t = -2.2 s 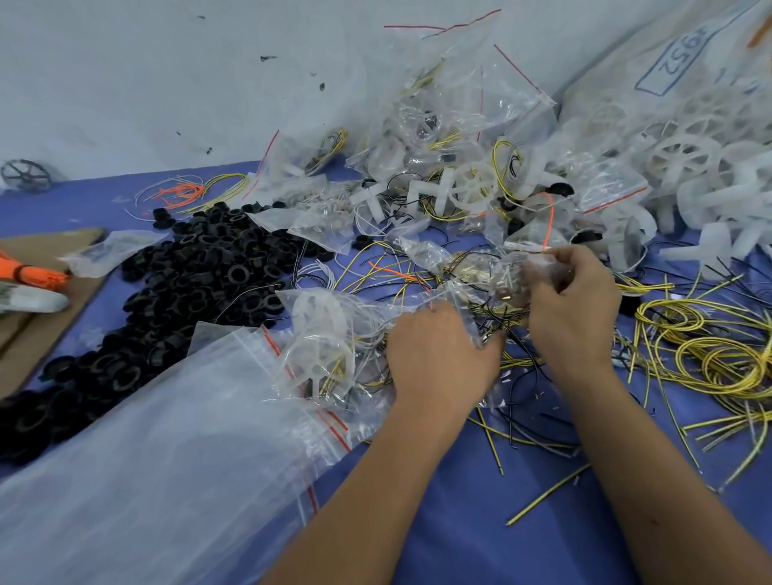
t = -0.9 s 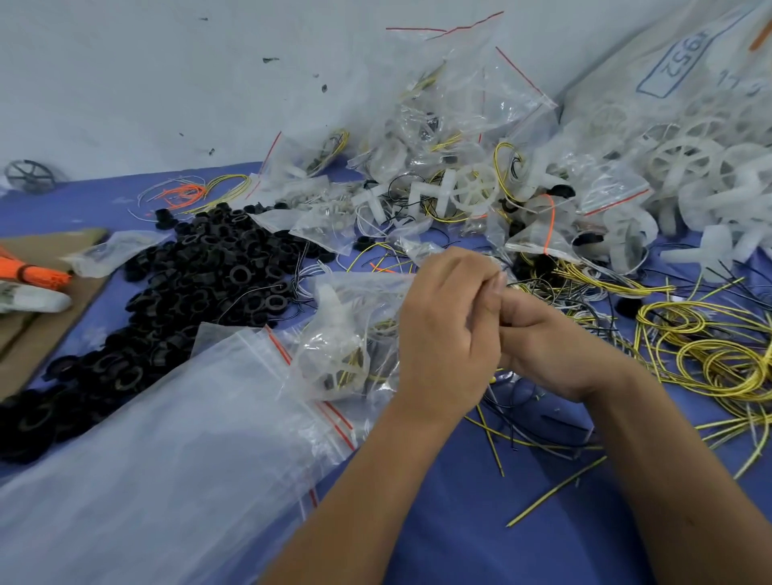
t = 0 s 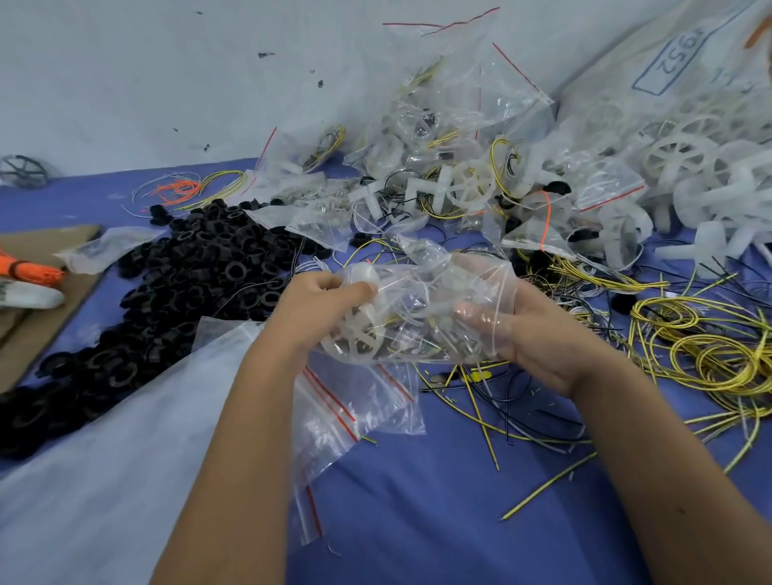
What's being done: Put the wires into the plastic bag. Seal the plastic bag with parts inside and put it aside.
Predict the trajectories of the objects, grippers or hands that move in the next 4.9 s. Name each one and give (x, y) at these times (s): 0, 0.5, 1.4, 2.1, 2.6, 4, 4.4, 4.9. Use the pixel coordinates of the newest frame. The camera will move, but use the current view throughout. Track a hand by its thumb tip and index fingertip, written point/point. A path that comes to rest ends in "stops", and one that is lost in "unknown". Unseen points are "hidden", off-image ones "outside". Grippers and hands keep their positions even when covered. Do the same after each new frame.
clear zip bag with white wheels and wires: (416, 311) (422, 303) (423, 310) (421, 315) (427, 317) (403, 309) (408, 318) (391, 313)
small clear packet of parts: (458, 308) (461, 301) (472, 296) (455, 300) (459, 299) (438, 282) (443, 289) (404, 284)
left hand: (376, 287)/(356, 304) (361, 283)/(363, 291) (328, 251)/(309, 299) (360, 247)/(370, 265) (387, 282)/(386, 283) (369, 254)/(358, 269) (446, 290)/(403, 260) (404, 251)/(400, 257)
right hand: (453, 312)/(443, 266) (461, 320)/(451, 289) (474, 289)/(474, 285) (453, 315)/(445, 310) (504, 275)/(493, 295) (559, 263)/(575, 251) (489, 301)/(474, 284) (501, 244)/(482, 248)

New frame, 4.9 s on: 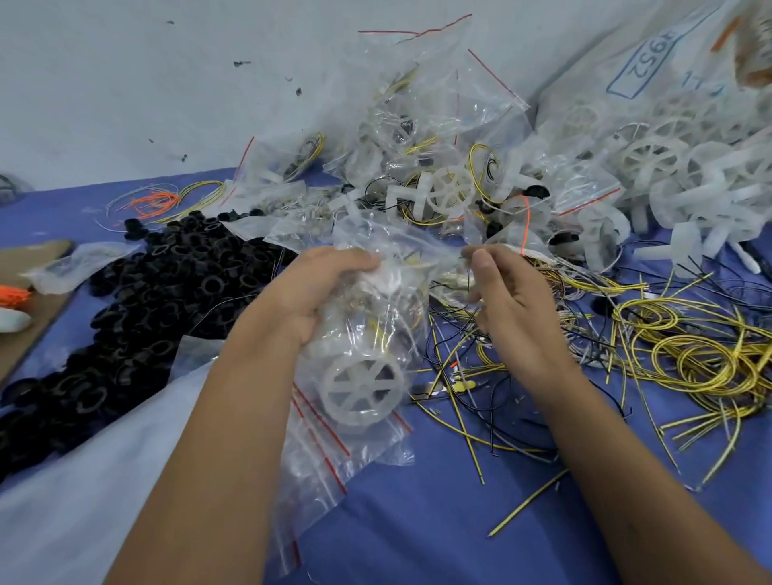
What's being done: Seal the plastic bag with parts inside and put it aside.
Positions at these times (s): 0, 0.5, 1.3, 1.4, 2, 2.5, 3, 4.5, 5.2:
clear zip bag with white wheels and wires: (372, 326) (404, 310) (433, 365) (432, 366) (428, 374) (438, 382) (439, 387) (435, 396) (438, 401)
small clear packet of parts: (384, 296) (400, 290) (433, 347) (430, 350) (428, 368) (434, 367) (431, 373) stops
left hand: (383, 262)/(379, 268) (372, 259)/(383, 253) (393, 315)/(426, 305) (402, 295)/(423, 293) (327, 219)/(409, 254) (435, 278)/(441, 281) (429, 269)/(451, 282) (401, 272)/(396, 251) (435, 292)/(435, 291)
right hand: (479, 252)/(461, 257) (434, 298)/(430, 280) (467, 259)/(454, 276) (474, 255)/(450, 283) (475, 258)/(462, 258) (484, 262)/(478, 273) (477, 260)/(472, 266) (447, 291)/(439, 284) (449, 283)/(447, 285)

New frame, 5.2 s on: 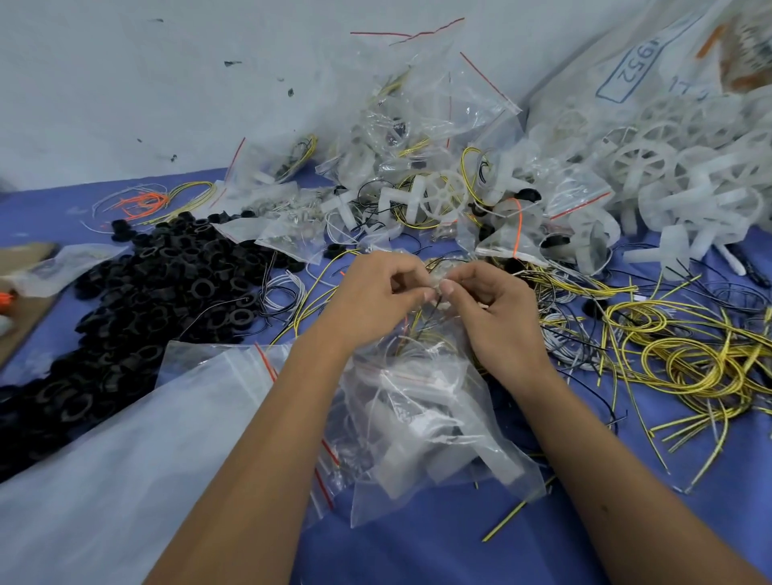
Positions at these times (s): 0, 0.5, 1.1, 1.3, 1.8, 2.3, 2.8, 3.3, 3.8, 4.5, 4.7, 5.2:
left hand: (428, 295)/(428, 294) (435, 284)/(436, 287) (433, 288)/(432, 288) (431, 290)/(431, 290) (434, 293)/(430, 291) (426, 297)/(425, 295) (414, 296)/(411, 294) (400, 302)/(397, 300) (429, 296)/(429, 294) (401, 294)/(396, 297) (399, 299)/(395, 300) (376, 278)/(376, 282)

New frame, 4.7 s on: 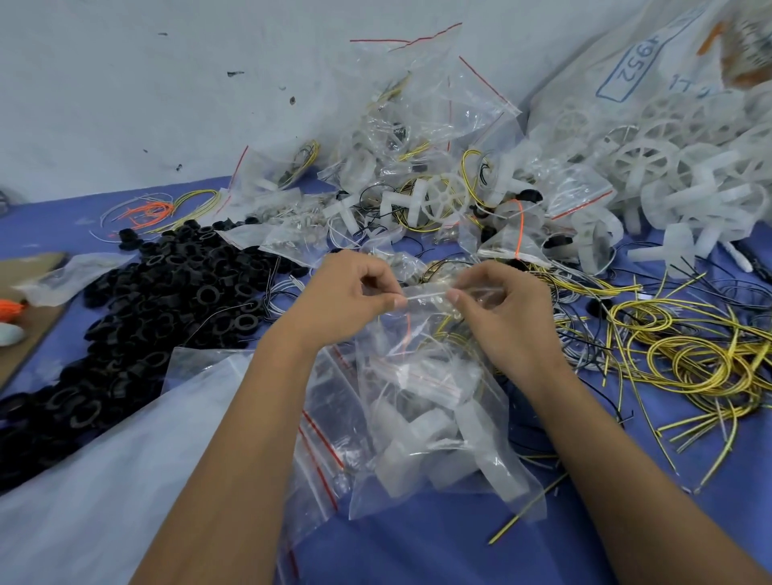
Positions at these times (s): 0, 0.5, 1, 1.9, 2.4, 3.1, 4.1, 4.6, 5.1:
clear zip bag with white wheels and wires: (434, 400) (434, 398) (440, 398) (439, 402) (441, 405) (441, 403) (420, 393) (405, 351) (410, 223)
small clear packet of parts: (432, 378) (430, 378) (432, 376) (429, 379) (428, 381) (423, 383) (405, 375) (394, 355) hidden
left hand: (401, 302)/(398, 303) (378, 282)/(378, 286) (390, 286)/(385, 288) (387, 292)/(384, 291) (390, 294)/(383, 295) (393, 293)/(389, 289) (363, 281)/(362, 285) (350, 238)/(354, 243) (311, 210)/(343, 219)
right hand: (448, 293)/(451, 284) (447, 295)/(447, 295) (388, 285)/(392, 285) (406, 297)/(406, 296) (406, 300)/(404, 299) (409, 297)/(411, 299) (425, 281)/(430, 286) (413, 258)/(409, 298) (415, 216)/(416, 227)

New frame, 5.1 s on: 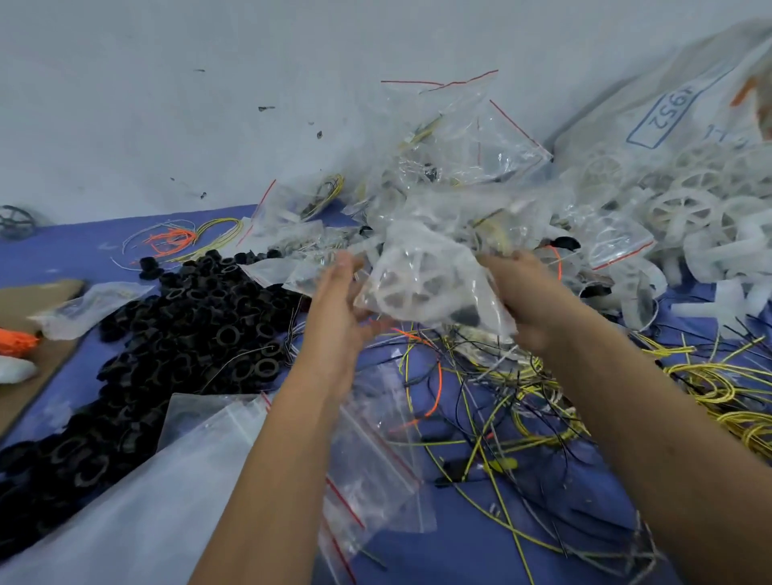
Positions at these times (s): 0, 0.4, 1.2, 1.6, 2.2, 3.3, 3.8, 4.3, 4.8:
clear zip bag with white wheels and wires: (440, 265) (426, 109) (396, 149) stops
clear zip bag with red strip: (374, 464) (374, 464) (368, 408) (451, 348) (448, 345) (425, 354) (407, 387) (384, 385) (361, 388)
left hand: (346, 255)/(375, 263) (330, 254)/(364, 265) (332, 258)/(345, 269) (382, 365)/(378, 337) (408, 319)/(388, 315) (408, 315)/(411, 325) (463, 309)/(461, 307) (404, 278)/(388, 301) (275, 336)/(275, 327)
right hand: (453, 264)/(450, 273) (424, 131)/(417, 133) (406, 364)/(420, 353) (526, 294)/(546, 282) (508, 324)/(517, 307) (503, 337)/(513, 328) (443, 355)/(452, 323) (437, 381)/(450, 388) (444, 366)/(441, 313)

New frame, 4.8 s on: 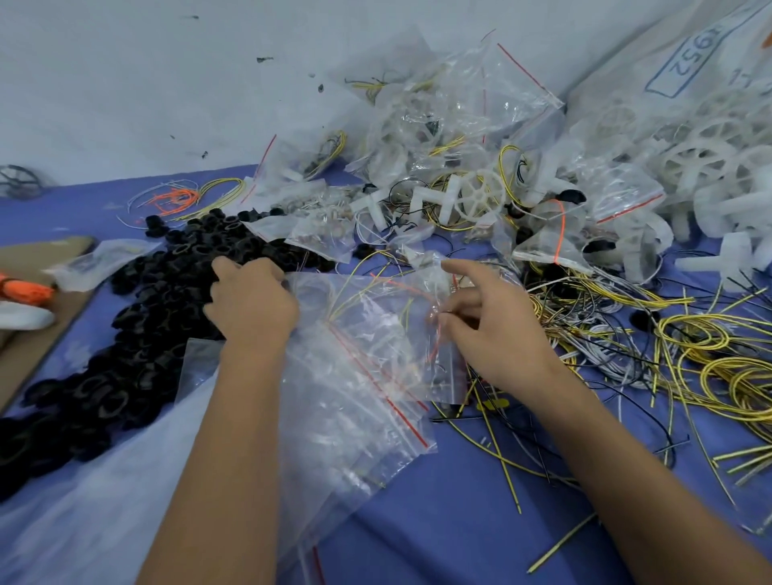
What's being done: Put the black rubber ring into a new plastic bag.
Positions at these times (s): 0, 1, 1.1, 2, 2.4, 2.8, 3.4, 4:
clear zip bag with red strip: (362, 338) (391, 310) (403, 310) (400, 332) (471, 358) (453, 368) (374, 305) (381, 304)
black rubber ring: hidden hidden hidden (366, 221) (396, 241) (426, 260) (470, 288) (442, 331)
left hand: (278, 289)/(278, 281) (246, 254)/(261, 259) (225, 258)/(242, 261) (289, 214)/(300, 224) (495, 249)/(478, 266) (478, 323)/(455, 324) (438, 251)/(433, 250) (446, 262)/(436, 263)
right hand: (442, 316)/(440, 264) (312, 299)/(305, 285) (297, 301)/(275, 278) (351, 221)/(356, 213) (547, 226)/(553, 220) (520, 246)/(521, 249) (463, 299)/(469, 281) (476, 300)/(466, 291)

